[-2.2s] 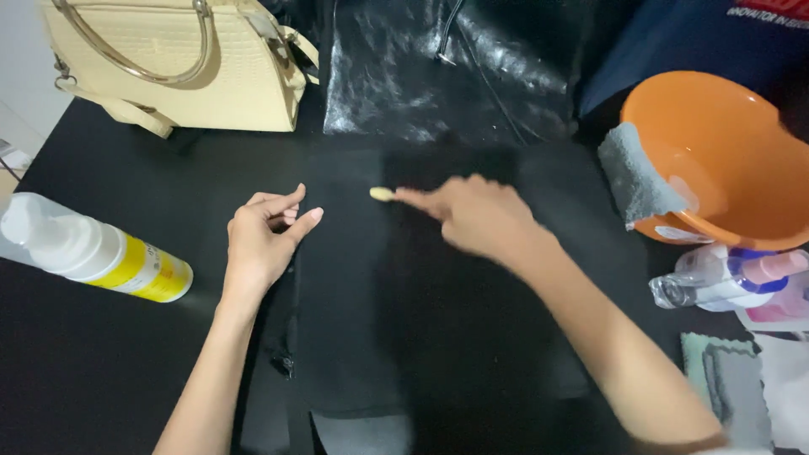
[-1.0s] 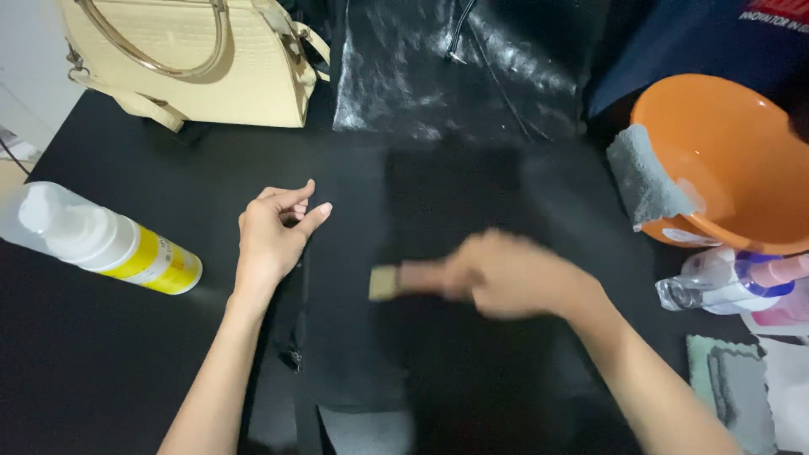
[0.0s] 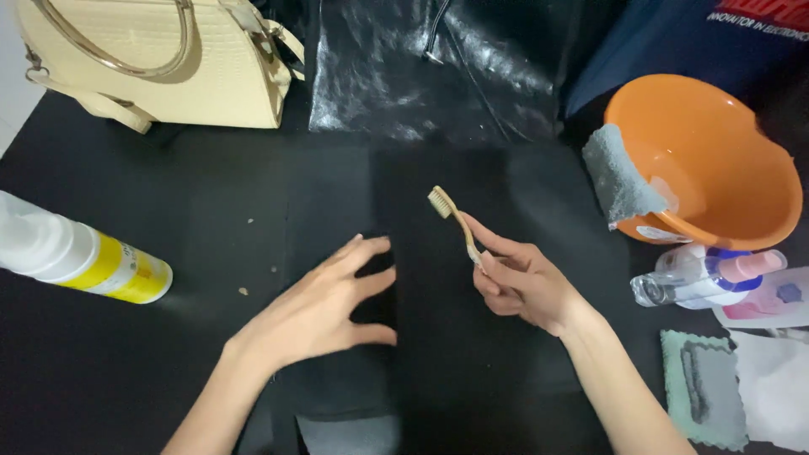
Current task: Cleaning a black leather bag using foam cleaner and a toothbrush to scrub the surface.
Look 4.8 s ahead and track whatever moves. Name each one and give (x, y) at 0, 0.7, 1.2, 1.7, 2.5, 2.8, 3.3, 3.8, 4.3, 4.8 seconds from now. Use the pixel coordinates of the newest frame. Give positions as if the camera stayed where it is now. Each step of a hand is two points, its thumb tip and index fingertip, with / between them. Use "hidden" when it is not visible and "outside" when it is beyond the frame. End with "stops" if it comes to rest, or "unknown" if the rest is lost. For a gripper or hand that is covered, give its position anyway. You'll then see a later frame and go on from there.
cream and pink toothbrush: (470, 243) (448, 268) (433, 189) (454, 301) (434, 289) (492, 256) (480, 250) (421, 246) (421, 236) (487, 242)
yellow and white foam cleaner bottle: (94, 260) (94, 260) (94, 260) (94, 260) (94, 260) (94, 260) (94, 260) (94, 260) (90, 254) (417, 342)
clear plastic bottle cap: (18, 230) (18, 230) (18, 230) (18, 230) (18, 230) (18, 230) (18, 230) (18, 230) (8, 218) (479, 319)
left hand: (397, 342)/(396, 281) (411, 349)/(403, 333) (402, 340)/(419, 300) (400, 338)/(419, 310) (398, 330)/(400, 337) (392, 261)/(395, 245) (408, 289)/(377, 207) (296, 203)/(285, 171) (137, 216)/(106, 229) (432, 368)/(415, 306)
right hand: (482, 262)/(458, 217) (459, 283)/(432, 247) (454, 198)/(409, 174) (480, 322)/(433, 280) (433, 301)/(399, 270) (493, 278)/(478, 219) (483, 272)/(477, 221) (421, 258)/(405, 222) (421, 250)/(406, 210) (426, 354)/(428, 291)

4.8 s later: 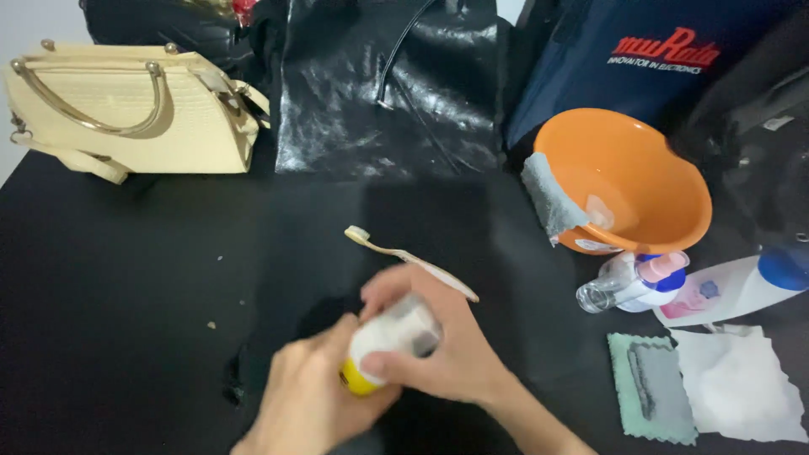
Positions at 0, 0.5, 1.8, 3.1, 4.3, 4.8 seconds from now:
cream and pink toothbrush: (412, 259) (412, 259) (412, 259) (431, 267) (426, 270) (434, 261)
yellow and white foam cleaner bottle: (372, 360) (389, 380) (353, 374) (323, 300) (323, 300) (314, 298)
clear plastic bottle cap: (408, 327) (421, 334) (481, 234) (471, 231) stops
left hand: (389, 385)/(371, 328) (434, 394)/(405, 348) (407, 393)/(384, 321) (369, 288)/(364, 228) (364, 290)/(365, 235) (351, 276)/(340, 218)
right hand: (363, 362)/(369, 308) (370, 346)/(374, 336) (513, 245)/(480, 211) (433, 280)/(433, 273) (431, 284)/(428, 277) (437, 272)/(433, 262)

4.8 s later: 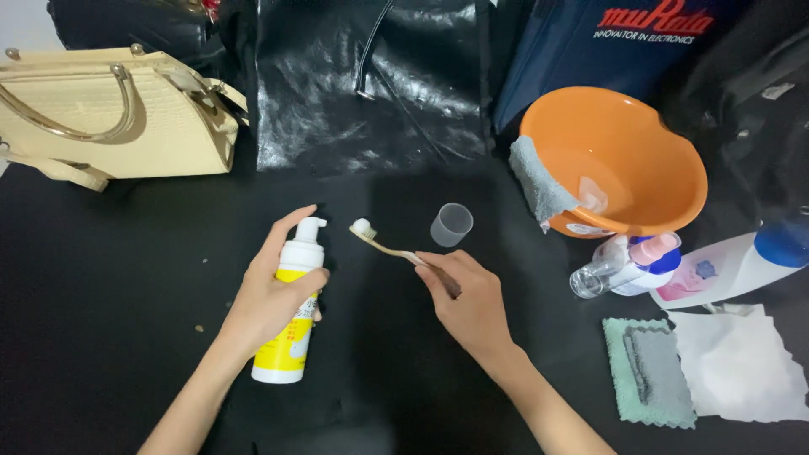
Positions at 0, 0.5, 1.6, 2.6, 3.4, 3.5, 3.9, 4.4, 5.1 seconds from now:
cream and pink toothbrush: (412, 258) (415, 262) (407, 259) (407, 259) (408, 263) (409, 258) (439, 234) (436, 244) (452, 239)
yellow and white foam cleaner bottle: (293, 301) (288, 304) (301, 370) (286, 341) (106, 284) (103, 287) stops
clear plastic bottle cap: (451, 225) (451, 225) (409, 300) (313, 274) (42, 245) (35, 251) (47, 266) (55, 275) (49, 271)
left hand: (327, 277)/(316, 218) (320, 273)/(303, 220) (348, 378)/(363, 258) (339, 325)/(321, 245) (112, 241)/(38, 236) (91, 235)/(12, 246) (71, 236)/(22, 240) (65, 246)/(39, 245) (69, 242)/(29, 248)
right hand: (419, 268)/(415, 258) (412, 277)/(418, 261) (402, 321)/(396, 282) (423, 272)/(421, 246) (419, 276)/(414, 260) (421, 274)/(416, 252) (453, 251)/(449, 231) (448, 259)/(445, 242) (450, 261)/(462, 224)

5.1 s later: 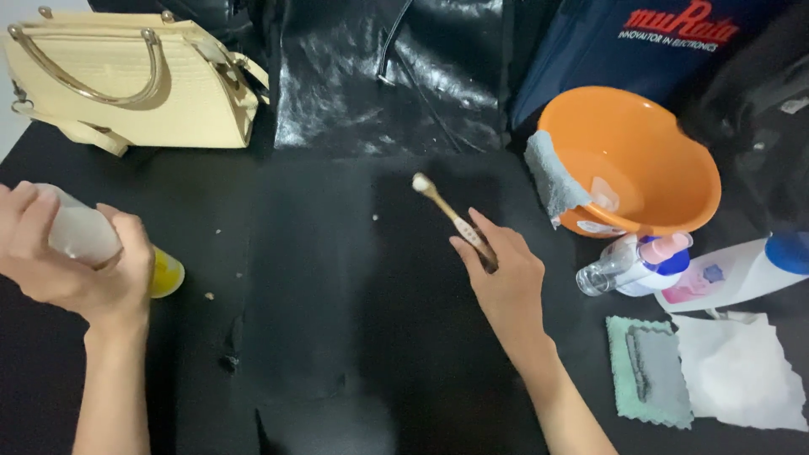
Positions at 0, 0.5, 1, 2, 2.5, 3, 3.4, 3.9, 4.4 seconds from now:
cream and pink toothbrush: (460, 225) (410, 234) (382, 213) (344, 229) (375, 221) (401, 219) (375, 219) (346, 230) (363, 221)
yellow and white foam cleaner bottle: (120, 250) (87, 246) stops
clear plastic bottle cap: (68, 225) (12, 211) stops
left hand: (88, 200)/(52, 200) (214, 269)/(202, 270) (268, 212)/(258, 198) stops
right hand: (456, 247)/(470, 212) (413, 252)/(408, 224) (395, 230)/(385, 199) (359, 265)/(350, 216) (381, 249)/(381, 210) (404, 248)/(407, 205) (379, 252)/(377, 212) (365, 256)/(353, 216) (380, 258)/(365, 209)

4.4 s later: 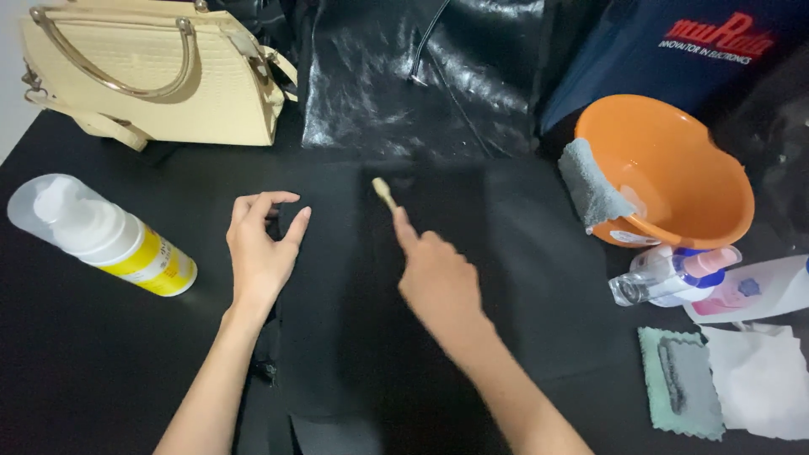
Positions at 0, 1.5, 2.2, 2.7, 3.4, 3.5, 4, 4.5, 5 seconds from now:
cream and pink toothbrush: (406, 226) (404, 248) (452, 199) (428, 198) (421, 209) (419, 211) (410, 183) (413, 249) (409, 209)
right hand: (420, 264)/(403, 213) (413, 288)/(404, 239) (476, 211)/(444, 204) (461, 207)/(441, 225) (439, 216)/(423, 228) (455, 215)/(445, 228) (433, 205)/(420, 217) (442, 256)/(428, 267) (453, 218)/(430, 221)

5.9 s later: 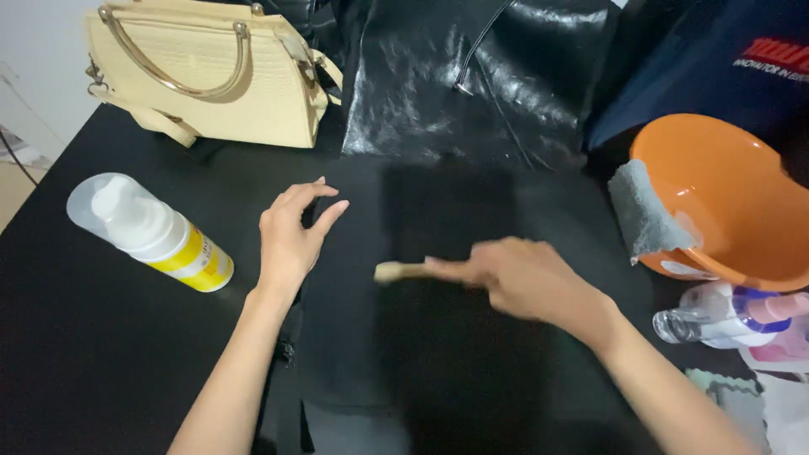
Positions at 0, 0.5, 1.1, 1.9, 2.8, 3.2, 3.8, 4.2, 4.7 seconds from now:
cream and pink toothbrush: (440, 269) (407, 370) (391, 362) (436, 181) (451, 186) (459, 179) (460, 222) (460, 194) (475, 212)
left hand: (344, 206)/(337, 195) (342, 204)/(335, 192) (323, 199)/(335, 187) (311, 199)/(321, 173) (353, 209)/(331, 180) stops
right hand: (489, 279)/(426, 263) (472, 358)/(387, 376) (435, 360)/(417, 374) (453, 207)/(446, 208) (452, 194)/(439, 188) (462, 186)/(444, 177) (459, 234)/(448, 238) (466, 211)/(450, 211) (488, 225)/(468, 221)

